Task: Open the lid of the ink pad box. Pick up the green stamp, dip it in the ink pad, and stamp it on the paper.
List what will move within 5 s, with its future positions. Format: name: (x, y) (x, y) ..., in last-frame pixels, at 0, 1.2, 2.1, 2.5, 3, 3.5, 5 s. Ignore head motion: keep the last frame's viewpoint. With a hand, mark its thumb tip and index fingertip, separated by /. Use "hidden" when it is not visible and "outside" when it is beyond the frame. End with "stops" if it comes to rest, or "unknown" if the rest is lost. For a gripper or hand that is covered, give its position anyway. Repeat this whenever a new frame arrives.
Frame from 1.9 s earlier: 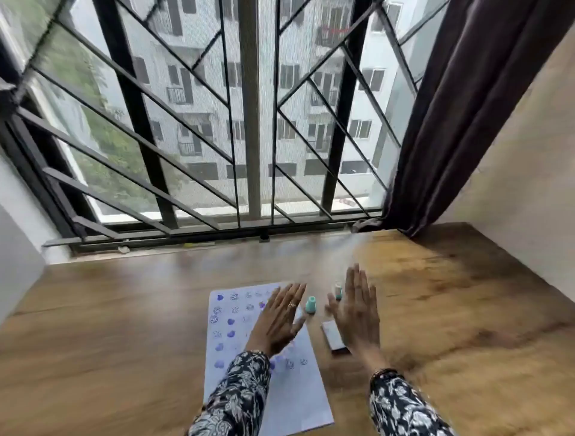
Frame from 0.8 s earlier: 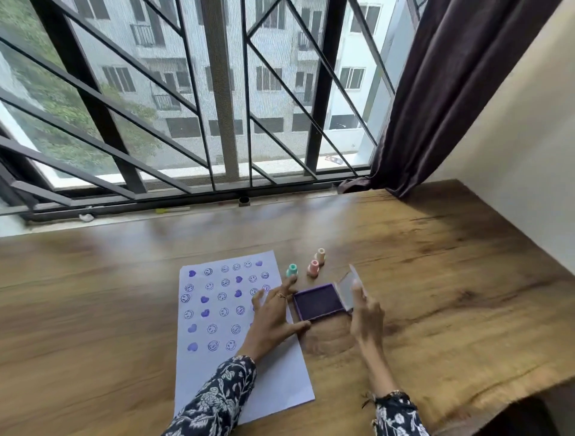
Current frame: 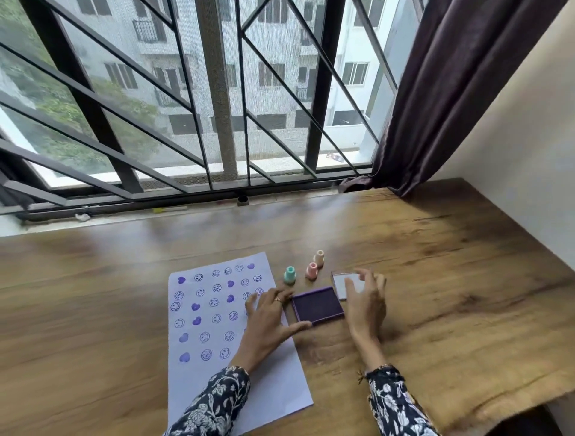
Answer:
white ink pad lid: (349, 285) (361, 284) stops
green stamp: (289, 274) (304, 279) (322, 304) (319, 274) (309, 301) (268, 331) (196, 359)
left hand: (313, 320)/(295, 289) (300, 286)/(295, 274) (305, 323)/(291, 290) (306, 325)/(292, 292) (306, 325)/(293, 295) (231, 364)/(227, 321) (182, 403)/(185, 345)
right hand: (349, 279)/(353, 273) (309, 267)/(297, 280) (326, 301)/(326, 297) (315, 272)/(318, 267) (307, 302)/(309, 296) (269, 330)/(275, 324) (218, 352)/(221, 348)

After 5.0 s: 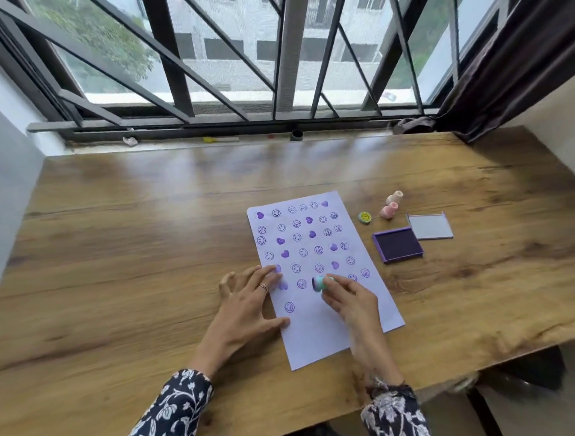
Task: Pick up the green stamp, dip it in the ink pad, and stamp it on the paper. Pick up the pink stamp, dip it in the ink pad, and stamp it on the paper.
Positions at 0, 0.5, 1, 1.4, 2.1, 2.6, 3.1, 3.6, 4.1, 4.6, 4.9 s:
green stamp: (320, 283) (390, 231) (403, 216) (396, 217) (375, 207) (363, 209) stops
green stamp cap with yellow inside: (365, 218) (366, 218) (380, 210) (385, 218) hidden hidden hidden hidden hidden hidden hidden
pink stamp: (389, 210) (389, 210) (389, 210) (389, 210) (389, 212) (388, 212) (386, 214) (407, 210) (406, 240) (396, 240) (395, 241)
pink stamp cap: hidden hidden hidden hidden hidden hidden (386, 215) (388, 216) (380, 247) (377, 249) (363, 249)
left hand: (292, 320)/(283, 272) (366, 222)/(370, 212) (391, 211)/(389, 205) (394, 216)/(394, 211) (376, 216)/(367, 195) (372, 220)/(359, 199) (393, 215)/(390, 203) (397, 221)/(391, 199) (390, 256)/(383, 240) (384, 258)/(377, 243) (374, 258)/(364, 245)
right hand: (325, 279)/(326, 276) (399, 227)/(400, 225) (411, 213)/(410, 207) (403, 220)/(409, 205) (379, 206)/(383, 192) (392, 202)/(393, 191) (394, 209)/(399, 204) (421, 202)/(411, 214) (412, 235)/(409, 235) (403, 233)/(398, 235) (400, 237)/(400, 237)

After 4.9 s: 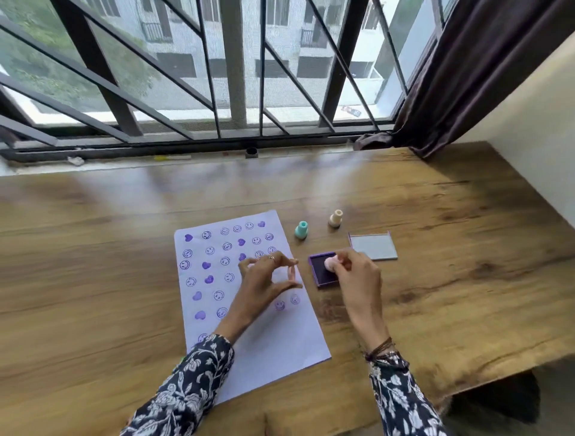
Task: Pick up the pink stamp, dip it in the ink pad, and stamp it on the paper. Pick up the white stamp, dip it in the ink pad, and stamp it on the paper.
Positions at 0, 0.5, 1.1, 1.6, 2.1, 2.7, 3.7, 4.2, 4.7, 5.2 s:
pink stamp: (332, 263) (225, 327) (218, 331) (263, 299) (294, 293) (321, 260) (315, 234) stops
pink stamp cap: (291, 273) (207, 312) (203, 311) (242, 305) (282, 295) hidden hidden hidden hidden hidden
white stamp: (336, 218) (336, 218) (336, 218) (336, 218) (336, 218) (336, 218) (337, 218) (322, 253) (336, 259) (346, 267)
white stamp cap: hidden hidden hidden hidden hidden hidden hidden (315, 254) (310, 260) (315, 272)
left hand: (302, 283)/(293, 269) (218, 320)/(215, 303) (215, 319)/(207, 302) (252, 321)/(248, 299) (289, 306)/(290, 290) (319, 270)/(312, 247) (296, 250)/(291, 236) (320, 262)/(318, 244) (315, 272)/(311, 251) (319, 281)/(317, 259)
right hand: (332, 260)/(332, 260) (218, 327)/(222, 324) (212, 336)/(214, 331) (260, 299)/(264, 288) (297, 302)/(295, 283) (321, 255)/(324, 257) (337, 217)/(335, 207) (324, 246)/(324, 245) (346, 253)/(337, 259) (351, 262)/(349, 257)

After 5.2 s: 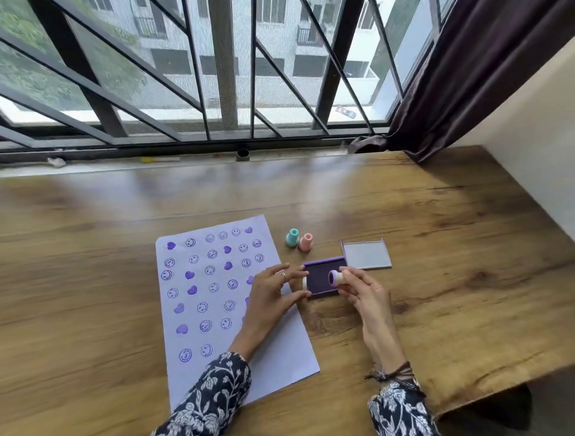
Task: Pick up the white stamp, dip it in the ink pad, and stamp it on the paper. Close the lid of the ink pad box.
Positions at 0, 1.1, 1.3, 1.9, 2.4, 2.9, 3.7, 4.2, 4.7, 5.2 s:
white stamp: (337, 278) (323, 274) (301, 296) (222, 333) (227, 342) (251, 327) (288, 303) (313, 270) (321, 230) (321, 232)
white stamp cap: (305, 283) (297, 278) (252, 294) (190, 332) (190, 331) (192, 330) (275, 305) hidden hidden hidden
left hand: (309, 293)/(307, 270) (304, 289)/(302, 268) (257, 303)/(256, 279) (191, 346)/(197, 320) (190, 345)/(195, 321) (199, 341)/(198, 316) (278, 319)/(281, 299) (306, 286)/(304, 254) (291, 269)/(282, 249) (315, 292)/(298, 256)
right hand: (343, 273)/(340, 268) (323, 268)/(323, 271) (304, 294)/(305, 291) (216, 330)/(218, 326) (220, 340)/(226, 337) (250, 329)/(254, 321) (287, 308)/(285, 293) (316, 264)/(316, 268) (324, 227)/(324, 223) (344, 250)/(379, 233)

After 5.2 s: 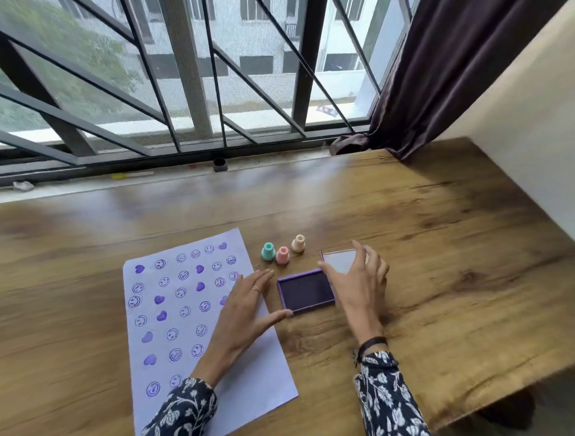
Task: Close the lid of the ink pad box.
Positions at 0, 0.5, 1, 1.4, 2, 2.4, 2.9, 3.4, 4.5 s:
white ink pad lid: (342, 263) (343, 262) (349, 269) (340, 267) (309, 297) (307, 300) (305, 298) (306, 291) (304, 291)
left hand: (290, 310)/(273, 272) (291, 316)/(276, 275) (292, 315)/(276, 276) (291, 315)/(277, 276) (288, 313)/(273, 274) (289, 318)/(275, 270) (287, 318)/(275, 271) (284, 313)/(276, 272) (278, 315)/(268, 280)
right hand: (321, 262)/(358, 241) (322, 262)/(365, 245) (372, 259)/(360, 256) (349, 262)/(339, 259) (287, 314)/(315, 283) (285, 319)/(316, 284) (284, 318)/(321, 277) (279, 310)/(327, 267) (292, 306)/(316, 276)

